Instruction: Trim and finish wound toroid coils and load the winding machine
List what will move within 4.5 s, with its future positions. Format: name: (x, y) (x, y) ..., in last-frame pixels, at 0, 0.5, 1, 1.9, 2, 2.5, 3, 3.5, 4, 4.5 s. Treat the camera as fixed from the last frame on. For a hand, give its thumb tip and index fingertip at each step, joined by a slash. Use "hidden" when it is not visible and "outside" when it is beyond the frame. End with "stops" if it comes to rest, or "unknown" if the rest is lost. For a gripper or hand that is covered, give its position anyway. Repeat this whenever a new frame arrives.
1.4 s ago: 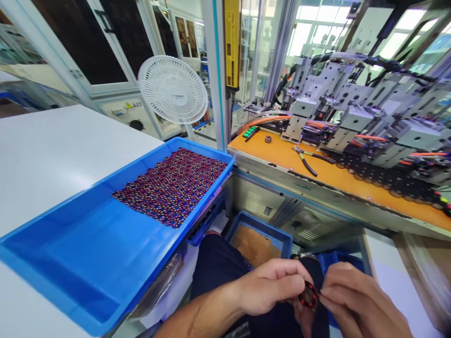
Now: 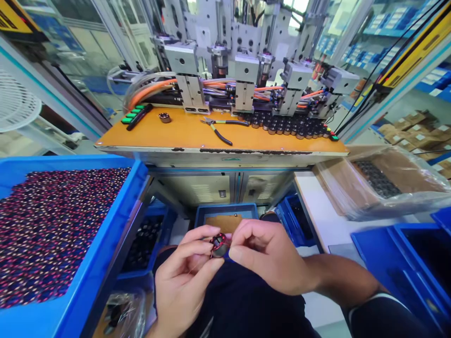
red-wound toroid coil: (219, 245) (227, 240) (230, 243) (228, 243) (226, 243) (181, 247) (160, 257) (180, 249) (182, 256) (182, 256)
green and black wire cutters: (221, 127) (221, 127) (221, 127) (221, 127) (221, 127) (221, 127) (220, 137) (252, 238) (231, 270) (227, 269)
left hand: (221, 256)/(211, 250) (201, 241)/(205, 234) (233, 252)/(232, 234) (224, 254)/(226, 245) (222, 256)/(228, 247) (181, 260)/(185, 255) (158, 270)/(158, 263) (177, 260)/(176, 251) (178, 268)/(180, 258) (178, 267)/(179, 258)
right hand: (227, 252)/(237, 258) (226, 257)/(224, 239) (240, 247)/(234, 239) (236, 234)/(241, 246) (233, 235)/(239, 245) (215, 139)/(220, 130) (219, 148)/(222, 134) (261, 250)/(239, 227) (250, 301)/(213, 262) (248, 295)/(206, 261)

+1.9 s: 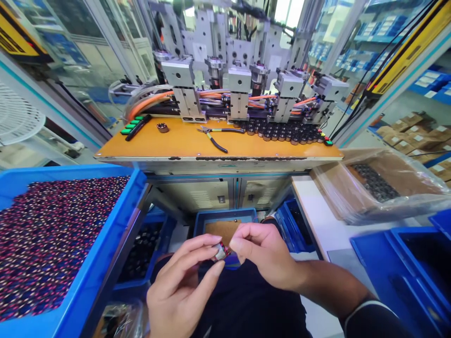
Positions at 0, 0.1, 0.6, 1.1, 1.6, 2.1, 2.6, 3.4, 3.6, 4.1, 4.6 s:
red-wound toroid coil: (221, 252) (218, 252) (173, 257) (152, 268) (173, 259) (174, 266) (174, 266) (176, 265) (178, 263) (180, 267) (184, 264)
green and black wire cutters: (216, 135) (216, 135) (216, 135) (216, 145) (246, 245) (223, 279) (218, 279) (234, 270) (228, 279) (218, 282) (225, 278)
left hand: (217, 263)/(218, 254) (215, 265)/(220, 256) (174, 271)/(176, 265) (151, 281)/(149, 275) (170, 271)/(167, 262) (171, 278)/(170, 269) (171, 277)/(169, 269) (180, 277)/(142, 283) (181, 281)/(142, 279) (180, 286)/(144, 286) (182, 284)/(150, 280)
right hand: (227, 243)/(234, 255) (225, 243)/(232, 253) (210, 148)/(215, 139) (215, 156)/(218, 142) (256, 258)/(233, 235) (243, 311)/(206, 271) (241, 306)/(198, 271) (251, 306)/(215, 264) (254, 316)/(210, 277) (248, 322)/(197, 278) (245, 317)/(207, 290)

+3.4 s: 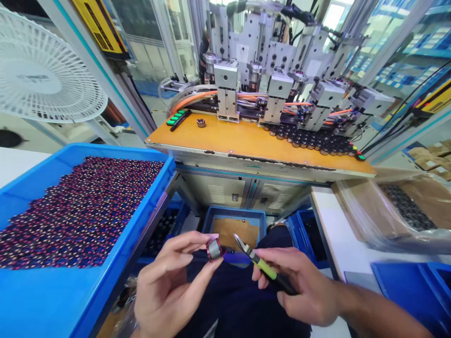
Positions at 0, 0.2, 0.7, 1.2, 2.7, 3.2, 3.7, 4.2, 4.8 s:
red-wound toroid coil: (214, 249) (215, 248) (216, 253) (218, 250) (73, 300) (92, 281) hidden hidden hidden
copper-wound toroid coil: (201, 123) (201, 123) (201, 123) (201, 123) (201, 123) (201, 123) (201, 123) (200, 124) (197, 218)
green and black wire cutters: (264, 266) (258, 273) (251, 274) (253, 272) hidden (238, 134) (234, 135) (236, 135) (240, 135)
left hand: (212, 261)/(194, 258) (211, 265)/(195, 254) (210, 270)/(194, 261) (212, 268)/(197, 257) (74, 309)/(87, 293) (89, 295)/(101, 275) (129, 183)/(124, 165) (205, 112)/(197, 107) (208, 224)/(180, 192)
right hand: (276, 304)/(246, 257) (280, 315)/(242, 267) (273, 319)/(233, 265) (268, 314)/(236, 279) unknown

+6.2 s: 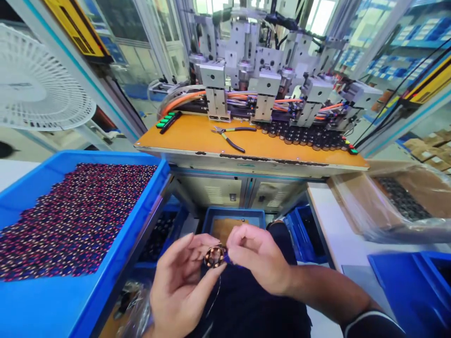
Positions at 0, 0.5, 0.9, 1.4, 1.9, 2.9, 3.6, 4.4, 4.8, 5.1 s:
copper-wound toroid coil: (215, 256) (223, 258) (227, 260) (231, 264) (238, 273) (227, 272) (230, 282) (238, 268) (236, 256) (241, 270)
left hand: (216, 264)/(189, 236) (222, 262)/(211, 235) (231, 267)/(232, 247) (237, 268)/(232, 253) (240, 282)/(244, 257) (228, 285)/(230, 255) (227, 300)/(237, 271) (240, 280)/(237, 242) (239, 273)/(230, 261) (211, 307)/(222, 258)
right hand: (224, 257)/(233, 259) (235, 250)/(242, 256) (234, 256)/(245, 255) (239, 257)/(251, 256) (229, 261)/(239, 260) (241, 264)/(243, 276) (245, 286)/(241, 272) (253, 264)/(249, 270) (252, 253)/(249, 259) (256, 268)/(251, 269)

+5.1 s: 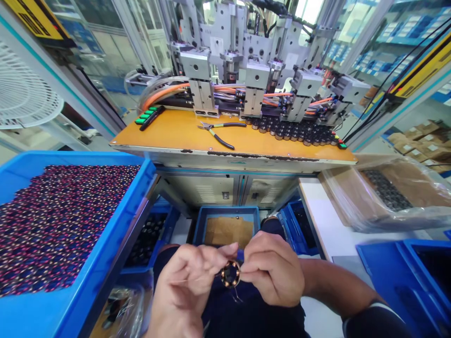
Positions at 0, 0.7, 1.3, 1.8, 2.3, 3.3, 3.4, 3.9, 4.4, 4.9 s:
copper-wound toroid coil: (230, 274) (236, 261) (233, 250) (232, 239) (238, 250) (227, 245) (228, 244) (236, 234) (235, 243) (231, 241)
left hand: (194, 321)/(208, 263) (208, 293)/(209, 262) (222, 270)/(208, 257) (231, 257)/(223, 250) (230, 250)/(240, 250) (226, 257)/(218, 247) (227, 258)/(218, 246) (229, 255)/(224, 234) (232, 254)/(238, 238) (228, 254)/(234, 243)
right hand: (245, 273)/(240, 273) (247, 255)/(244, 258) (248, 241)/(246, 247) (249, 236)/(247, 243) (249, 248)/(248, 255) (230, 255)/(236, 256) (231, 257)/(227, 254) (241, 237)/(242, 233) (245, 254)/(241, 253) (274, 221)/(274, 219)

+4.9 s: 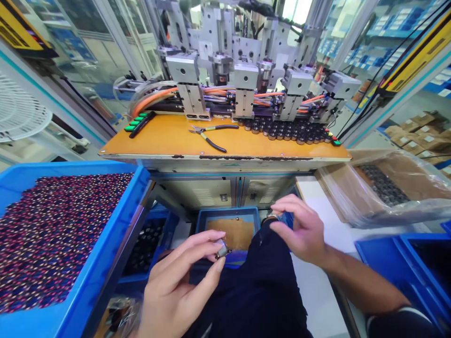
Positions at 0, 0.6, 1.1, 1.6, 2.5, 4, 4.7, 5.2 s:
copper-wound toroid coil: (221, 249) (210, 262) (160, 268) (172, 262) (198, 260) (202, 260) (203, 260) (179, 269)
green and black wire cutters: (209, 134) (209, 134) (201, 134) (245, 205) (235, 278) (243, 282) (242, 280) (249, 256)
left hand: (219, 262)/(224, 251) (203, 275)/(212, 269) (157, 278)/(159, 273) (169, 272)/(170, 268) (190, 271)/(197, 268) (193, 278)/(167, 273) (195, 278)/(177, 273) (170, 282)/(166, 242)
right hand: (264, 225)/(264, 223) (222, 222)/(230, 229) (191, 146)/(201, 134) (250, 215)/(232, 197) (242, 296)/(217, 262) (262, 318)/(219, 276) (255, 324)/(230, 304) (253, 283)/(234, 248)

